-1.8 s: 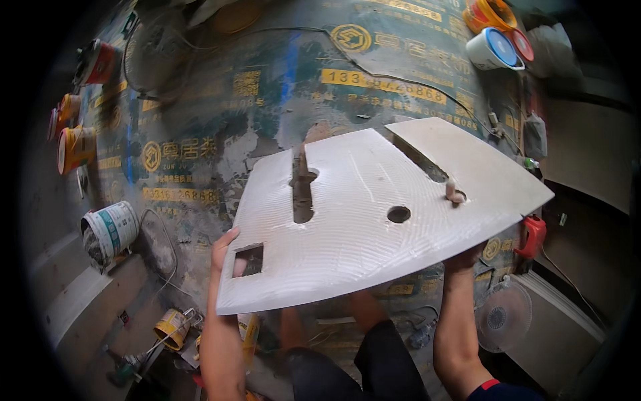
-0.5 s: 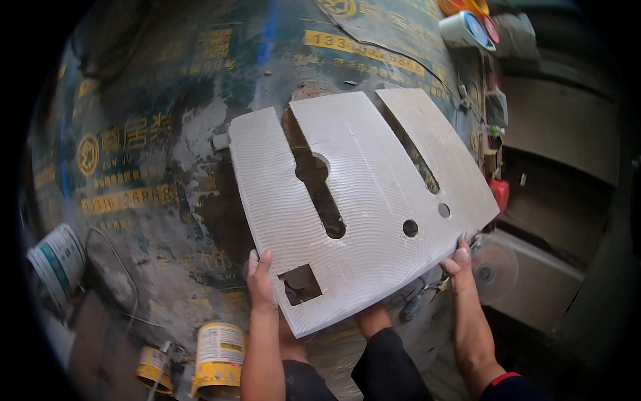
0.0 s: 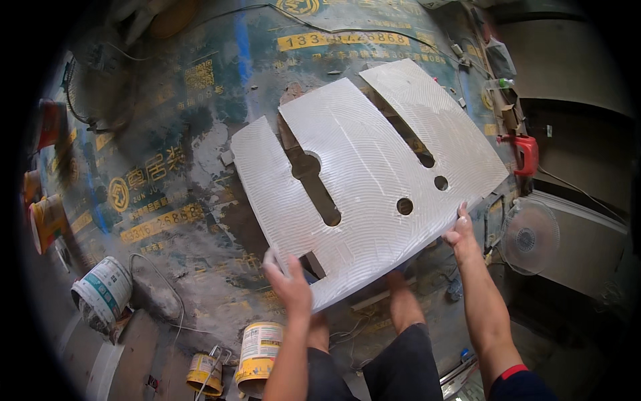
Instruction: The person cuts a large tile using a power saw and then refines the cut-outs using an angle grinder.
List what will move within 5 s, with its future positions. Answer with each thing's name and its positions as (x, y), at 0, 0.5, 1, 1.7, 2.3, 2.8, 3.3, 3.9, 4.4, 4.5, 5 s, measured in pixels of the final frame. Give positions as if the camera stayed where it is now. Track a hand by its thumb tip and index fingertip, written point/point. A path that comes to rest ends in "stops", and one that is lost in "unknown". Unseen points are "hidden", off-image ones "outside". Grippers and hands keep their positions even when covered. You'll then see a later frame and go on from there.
large grey ridged tile with cut-outs: (359, 168) (342, 169) (339, 157) stops
blue-grey handheld power saw: hidden hidden (446, 217) (445, 190) (474, 214) (471, 205) (475, 202) (482, 210) (464, 165) (444, 167) (404, 175)
left hand: (286, 257)/(277, 250) (374, 266)/(373, 235) (360, 269)/(380, 230) (362, 265)/(376, 234) (352, 248)/(360, 228) (347, 242)/(355, 225) (352, 240)/(357, 224) (367, 244)/(366, 226) (376, 233)/(374, 221) (376, 235)/(372, 224) (379, 238)/(378, 239)
right hand: (464, 198)/(443, 200) (451, 202)/(429, 200) (444, 219)/(438, 216) (449, 197)/(452, 196) (489, 218)/(494, 219) (489, 199)/(489, 202) (489, 196)/(489, 201) (499, 208)/(495, 211) (494, 176)/(485, 170) (477, 173)/(468, 166) (425, 174)/(416, 169)

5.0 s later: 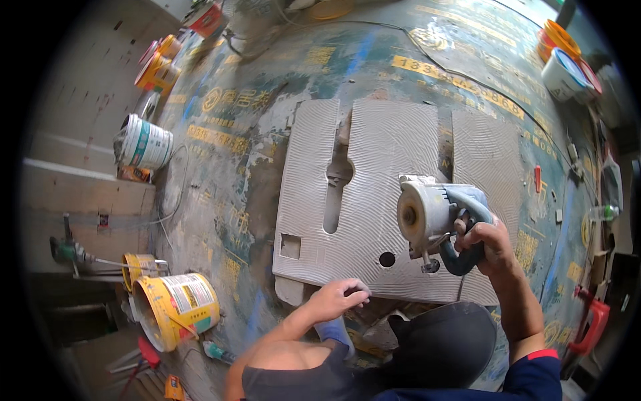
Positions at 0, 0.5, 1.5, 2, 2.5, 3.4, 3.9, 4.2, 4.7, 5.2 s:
blue-grey handheld power saw: (443, 219) (408, 177) (379, 174) (383, 172) (381, 174) (381, 173) stops
left hand: (367, 293)/(368, 296) (399, 244)/(402, 257) (368, 210)/(376, 222) (373, 207)/(382, 217) (372, 211)/(377, 222) (374, 209)/(378, 217) (374, 208)/(378, 215) stops
right hand: (471, 235)/(463, 222) (433, 195)/(430, 186) (383, 187)/(385, 179) (387, 186)/(389, 176) (387, 189)/(389, 179) (390, 186)/(392, 177) (392, 186)/(395, 177) stops

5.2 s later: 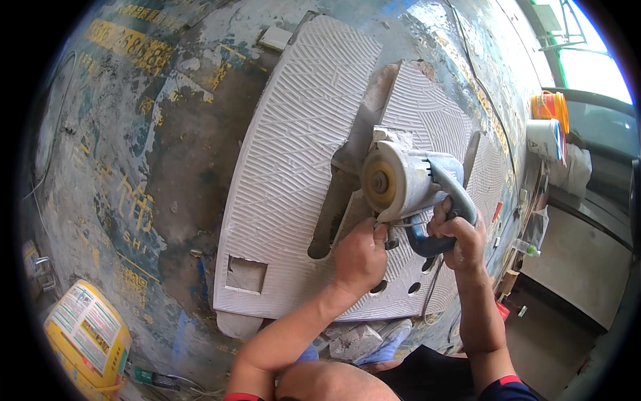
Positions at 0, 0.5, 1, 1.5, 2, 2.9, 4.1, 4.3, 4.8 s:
blue-grey handheld power saw: (414, 185) (414, 184) (416, 183) (418, 182) (419, 180) (422, 179) (424, 176) (425, 175) (430, 175)
left hand: (383, 226)/(378, 230) (383, 223)/(380, 226) (385, 224)/(381, 225) (387, 223)/(382, 224) (389, 222)/(383, 226) (392, 221)/(387, 223) (396, 218)/(389, 220) (396, 216)/(390, 219) (400, 219)/(394, 218)
right hand: (446, 226)/(445, 210) (447, 225)/(445, 209) (449, 223)/(447, 208) (451, 223)/(449, 211) (453, 220)/(448, 207) (454, 220)/(452, 205) (458, 217)/(457, 206) (459, 216)/(457, 205) (463, 219)/(462, 210)

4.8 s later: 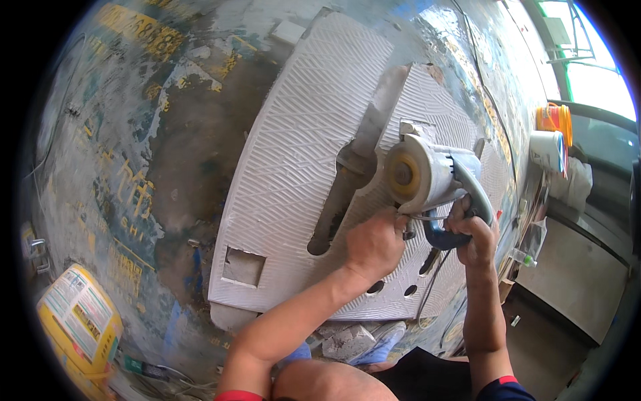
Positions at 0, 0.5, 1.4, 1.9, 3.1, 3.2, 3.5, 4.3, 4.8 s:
blue-grey handheld power saw: (433, 177) (409, 191) stops
left hand: (401, 220)/(395, 219) (377, 232)/(370, 236) stops
right hand: (464, 223)/(464, 214) (441, 237)/(439, 219) unknown

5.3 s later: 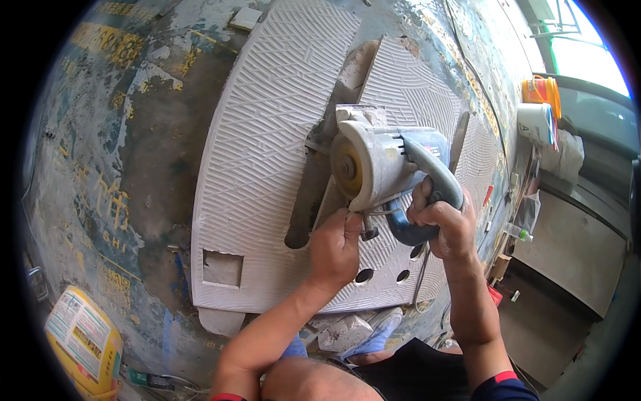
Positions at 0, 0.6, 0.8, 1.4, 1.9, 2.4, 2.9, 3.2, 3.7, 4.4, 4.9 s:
blue-grey handheld power saw: (390, 167) (394, 166) (401, 164) (400, 161) (400, 160) (397, 159) (394, 159) (404, 153) (401, 150) (403, 145) (409, 132)
left hand: (359, 217)/(356, 225) (364, 214)/(362, 221) (369, 211)/(365, 219) (369, 207)/(363, 219) (370, 209)/(366, 217) (368, 210)/(366, 220) (367, 210)/(368, 218) (377, 203)/(377, 212) (377, 203)/(378, 211) (382, 196)/(382, 203) (388, 185)/(387, 193)
right hand: (427, 211)/(424, 194) (432, 210)/(429, 194) (436, 209)/(434, 194) (434, 206)/(431, 188) (435, 205)/(433, 186) (433, 202)/(429, 186) (432, 202)/(426, 182) (441, 197)/(436, 176) (440, 192)/(434, 174) (445, 184)/(439, 165) (451, 175)/(444, 155)

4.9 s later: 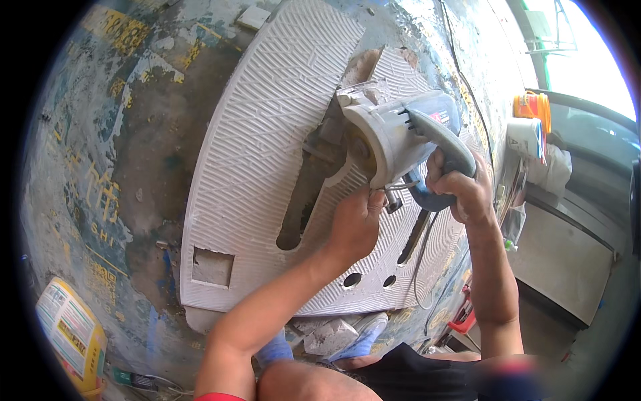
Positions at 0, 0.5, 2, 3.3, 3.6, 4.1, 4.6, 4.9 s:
blue-grey handheld power saw: (403, 140) (404, 135) (398, 130) (394, 119) (392, 120) (393, 116) (396, 110) (393, 115)
left hand: (380, 191)/(378, 199) (383, 186)/(380, 198) (383, 185)/(383, 195) (386, 177)/(390, 188) (385, 179)/(389, 189) (387, 175)/(391, 187) (389, 172)/(393, 179) (389, 175)/(394, 182)
right hand: (442, 183)/(436, 163) (444, 177)/(438, 159) (443, 172)/(436, 155) (443, 162)/(434, 145) stops

